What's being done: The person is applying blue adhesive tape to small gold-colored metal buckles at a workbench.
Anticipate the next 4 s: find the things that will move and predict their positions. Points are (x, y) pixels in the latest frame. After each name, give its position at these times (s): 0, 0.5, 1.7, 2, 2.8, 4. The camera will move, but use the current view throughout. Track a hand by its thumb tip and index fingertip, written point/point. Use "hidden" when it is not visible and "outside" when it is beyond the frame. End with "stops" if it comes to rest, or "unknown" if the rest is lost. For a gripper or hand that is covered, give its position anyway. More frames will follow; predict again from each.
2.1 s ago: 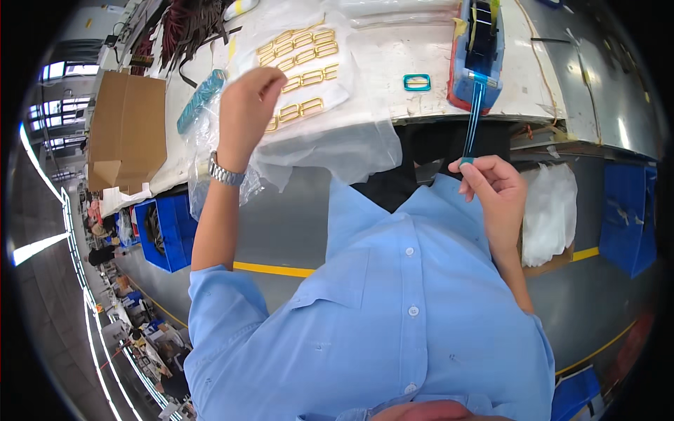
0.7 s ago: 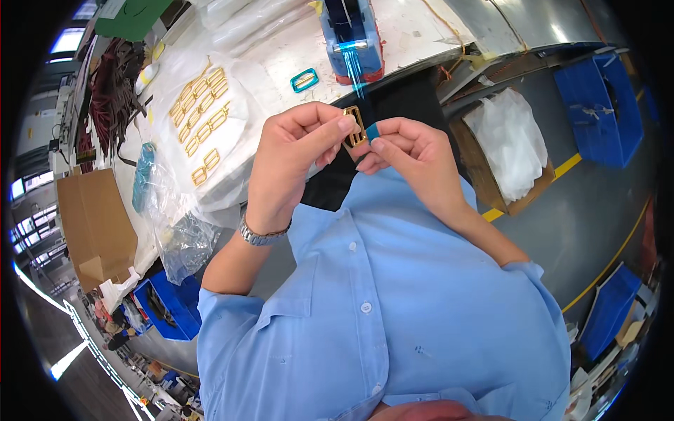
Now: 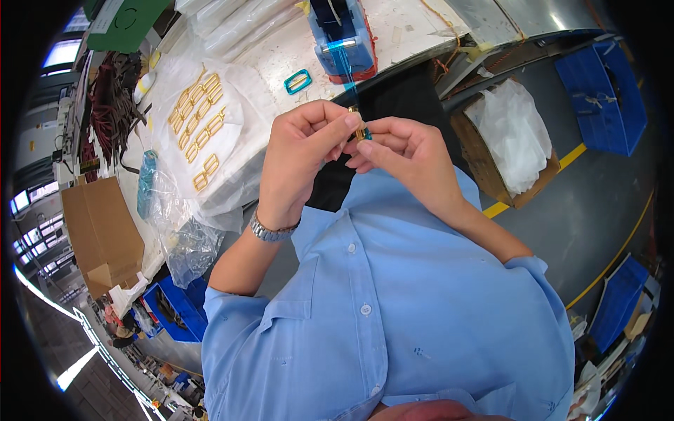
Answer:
gold metal buckle: (356, 125) (364, 119) (354, 104) (354, 100) (345, 78) (341, 75)
strip of blue tape: (353, 95) (357, 94) (353, 83) (352, 79) (344, 69) (338, 68)
left hand: (353, 116)/(355, 127) (355, 114)/(354, 118) (351, 98)/(363, 106) (354, 122)/(359, 122) (346, 78)/(349, 94) (327, 66)/(326, 91)
right hand: (366, 142)/(354, 132) (369, 135)/(360, 126) (355, 124)/(350, 87) (354, 117)/(351, 88) (355, 90)/(346, 80) (337, 91)/(328, 68)

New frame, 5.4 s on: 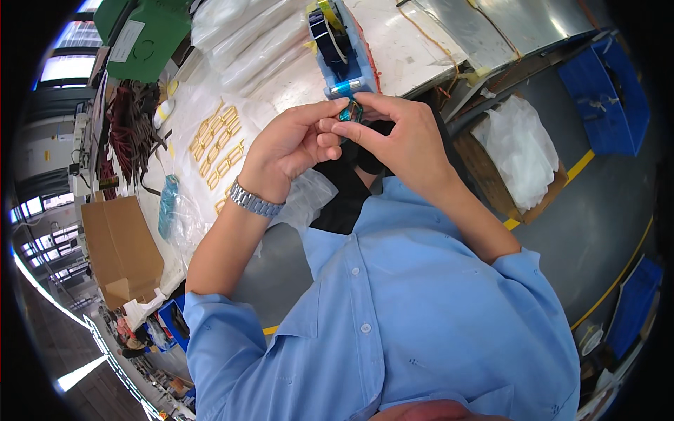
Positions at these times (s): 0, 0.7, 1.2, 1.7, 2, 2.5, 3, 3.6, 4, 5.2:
gold metal buckle: (351, 112) (370, 156) (353, 160) (343, 148) (325, 132) (310, 116) stops
gold metal buckle: (231, 194) (231, 194) (231, 194) (231, 194) (231, 194) (231, 194) (231, 194) (231, 195) (231, 195) (359, 173)
strip of blue tape: hidden hidden hidden hidden hidden hidden (342, 89) (372, 128) (379, 124) (365, 135)
left hand: (338, 98)/(340, 112) (362, 146)/(364, 160) (351, 170)/(350, 169) (344, 162)/(334, 143) (332, 148)/(319, 130) (301, 114)/(294, 92) (320, 43)/(320, 15) (238, 78)/(232, 59) (233, 195)/(230, 194) (349, 170)/(351, 172)
right hand: (347, 129)/(348, 105) (370, 172)/(360, 139) (350, 153)/(338, 151) (352, 141)/(334, 134) (348, 140)/(334, 119) (378, 70)/(377, 68) (353, 83)/(350, 90) (387, 175)/(387, 179) (394, 167)/(390, 170) (382, 179)/(370, 172)

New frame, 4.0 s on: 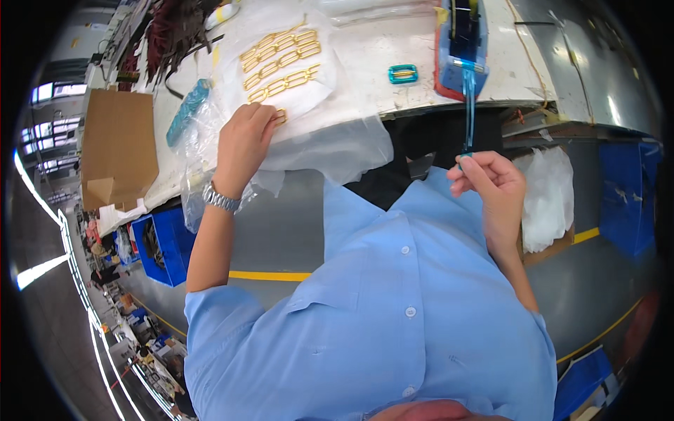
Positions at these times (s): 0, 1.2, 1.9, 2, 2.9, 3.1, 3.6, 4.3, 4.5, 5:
gold metal buckle: (276, 118) (455, 150) (462, 151) (462, 150) (462, 148) (459, 143) (457, 131) (463, 119) (462, 117) (461, 99)
strip of blue tape: (469, 114) (456, 117) (458, 110) (458, 110) (458, 112) (455, 106) (455, 99) (459, 94) (460, 95) (456, 84)
left hand: (275, 120)/(272, 117) (435, 142)/(433, 145) (452, 150)/(448, 151) (451, 148)/(448, 149) (452, 138)/(456, 145) (448, 132)/(452, 141) (448, 126)/(452, 143) (434, 134)/(438, 125) (451, 136)/(455, 126) (457, 96)/(452, 108)
right hand: (467, 160)/(460, 160) (455, 165)/(444, 154) (448, 168)/(438, 148) (447, 168)/(439, 149) (458, 162)/(444, 152) (456, 165)/(447, 141) (450, 152)/(451, 125) (455, 132)/(452, 110) (454, 131)/(450, 110) (458, 124)/(451, 99)

